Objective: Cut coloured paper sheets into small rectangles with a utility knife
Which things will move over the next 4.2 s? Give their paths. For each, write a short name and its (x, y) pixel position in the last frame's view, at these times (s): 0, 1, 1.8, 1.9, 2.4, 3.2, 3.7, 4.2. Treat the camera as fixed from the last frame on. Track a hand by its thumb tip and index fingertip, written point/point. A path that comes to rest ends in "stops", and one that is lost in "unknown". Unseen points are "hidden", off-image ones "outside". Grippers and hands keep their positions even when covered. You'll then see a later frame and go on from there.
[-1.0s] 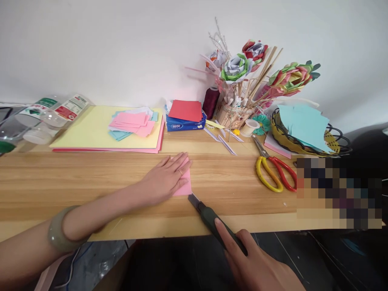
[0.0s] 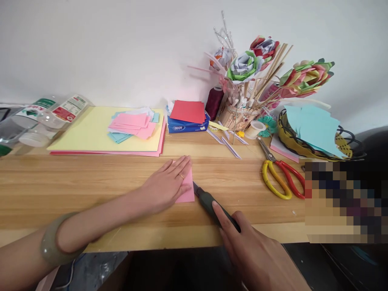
dark green utility knife: (215, 209) (211, 177) (222, 142) (217, 139) hidden hidden (237, 152) (237, 152)
folded pink paper: (186, 186) (187, 186) (186, 182) (175, 160) (128, 123) stops
red paper sheet: (189, 112) (189, 112) (189, 112) (189, 112) (186, 110) (186, 114) (196, 201) (202, 204)
right hand: (233, 232)/(216, 203) (224, 195)/(212, 173) (223, 146)/(221, 133) (217, 140)/(214, 131) (196, 126)/(194, 115) (197, 129)/(195, 129) (217, 216)/(209, 219) (222, 210)/(224, 198)

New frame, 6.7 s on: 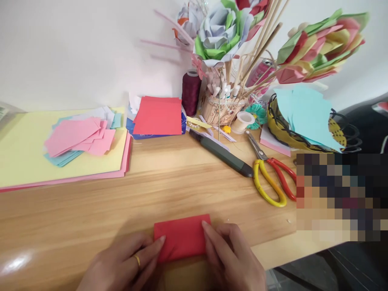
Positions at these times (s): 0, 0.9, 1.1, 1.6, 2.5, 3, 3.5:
dark green utility knife: (222, 154) (222, 154) (222, 154) (222, 154) (220, 160) (247, 257) outside
red paper sheet: (183, 237) (187, 233) (184, 235) (179, 243) (180, 217) (177, 213) (178, 224)
left hand: (155, 256)/(169, 245) (171, 274)/(181, 249) (163, 279)/(177, 253) (117, 280)/(160, 265) (151, 235)/(173, 221) (170, 241)/(167, 223) (166, 250)/(170, 239)
right hand: (211, 236)/(202, 223) outside/(179, 253) outside/(178, 255) outside/(207, 250) (234, 178)/(232, 158) (263, 287)/(248, 244) outside

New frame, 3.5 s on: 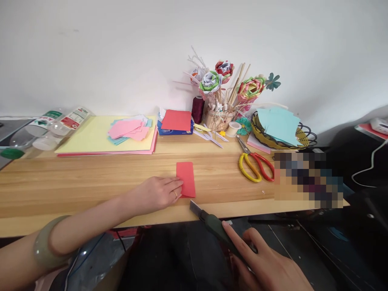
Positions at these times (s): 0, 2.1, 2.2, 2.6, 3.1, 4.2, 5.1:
dark green utility knife: (219, 230) hidden (216, 222) (214, 214) (213, 204) (217, 159) (209, 146)
red paper sheet: (186, 179) (186, 186) (186, 186) (187, 188) (188, 189) (188, 188) (136, 124)
left hand: (178, 191)/(181, 190) (190, 189)/(197, 176) (190, 189)/(197, 176) (191, 189)/(195, 173) (191, 190)/(191, 169) (186, 182)/(189, 166) (130, 119)/(129, 120)

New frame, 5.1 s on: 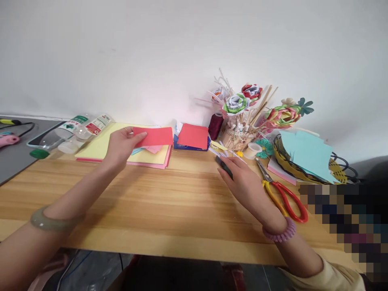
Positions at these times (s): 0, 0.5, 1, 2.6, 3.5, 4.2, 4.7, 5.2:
dark green utility knife: (224, 167) (233, 176) (243, 186) stops
red paper sheet: (193, 136) (193, 134) (190, 163) (205, 216) (204, 213) (207, 214) (207, 212) (205, 216)
left hand: (149, 133)/(147, 133) (131, 138)/(128, 129) (180, 175)/(188, 170) (182, 219)/(182, 217) (184, 218)/(192, 212) (186, 217)/(190, 211) (188, 220)/(192, 213) (186, 221)/(189, 216)
right hand: (220, 169)/(219, 158) (198, 149)/(197, 140) (205, 170)/(197, 166) (224, 224)/(219, 222) (226, 230)/(216, 218) unknown

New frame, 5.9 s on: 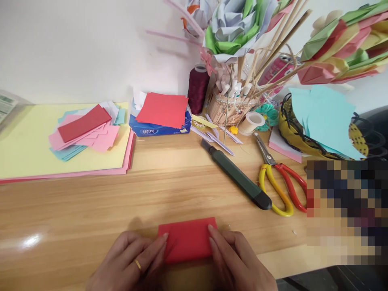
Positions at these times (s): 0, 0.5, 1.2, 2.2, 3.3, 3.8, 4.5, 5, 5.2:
dark green utility knife: (238, 175) (238, 175) (238, 175) (238, 175) (238, 175) (238, 175) (224, 175) (216, 259) (215, 257)
red paper sheet: (187, 240) (187, 239) (186, 239) (187, 237) (187, 242) (181, 245) (175, 201) (175, 197) (175, 197)
left hand: (157, 253)/(166, 237) (161, 255)/(167, 237) (156, 255)/(163, 237) (175, 249)/(190, 238) (132, 287)/(165, 262) outside/(164, 271) (174, 200)/(182, 176) (175, 193)/(184, 171) (175, 192)/(185, 171)
right hand: (217, 247)/(207, 226) (218, 245)/(207, 226) (218, 245)/(207, 225) outside/(197, 236) outside/(183, 258) (242, 261)/(237, 227) (244, 202)/(233, 176) outside/(218, 260) outside/(217, 257)

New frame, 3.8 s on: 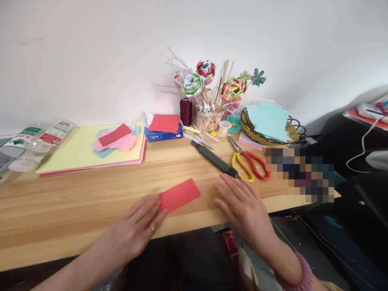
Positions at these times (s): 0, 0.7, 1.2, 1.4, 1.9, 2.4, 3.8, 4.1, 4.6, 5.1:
dark green utility knife: (215, 160) (206, 159) (204, 211) (203, 210) (201, 211) (201, 206) (200, 206) (200, 202) (197, 191) (195, 178)
red paper sheet: (179, 196) (175, 178) (175, 176) (175, 176) (175, 176) (175, 176) hidden (175, 176) stops
left hand: (151, 222)/(169, 210) (174, 177)/(179, 162) (174, 171)/(181, 160) stops
right hand: (216, 199)/(214, 184) (217, 170)/(210, 156) (220, 222)/(203, 205) (220, 220)/(203, 203) (218, 224)/(201, 205) (217, 219)/(201, 200) (216, 226)/(199, 200) (215, 220)/(198, 196) (210, 207)/(195, 186) (204, 190)/(194, 172)

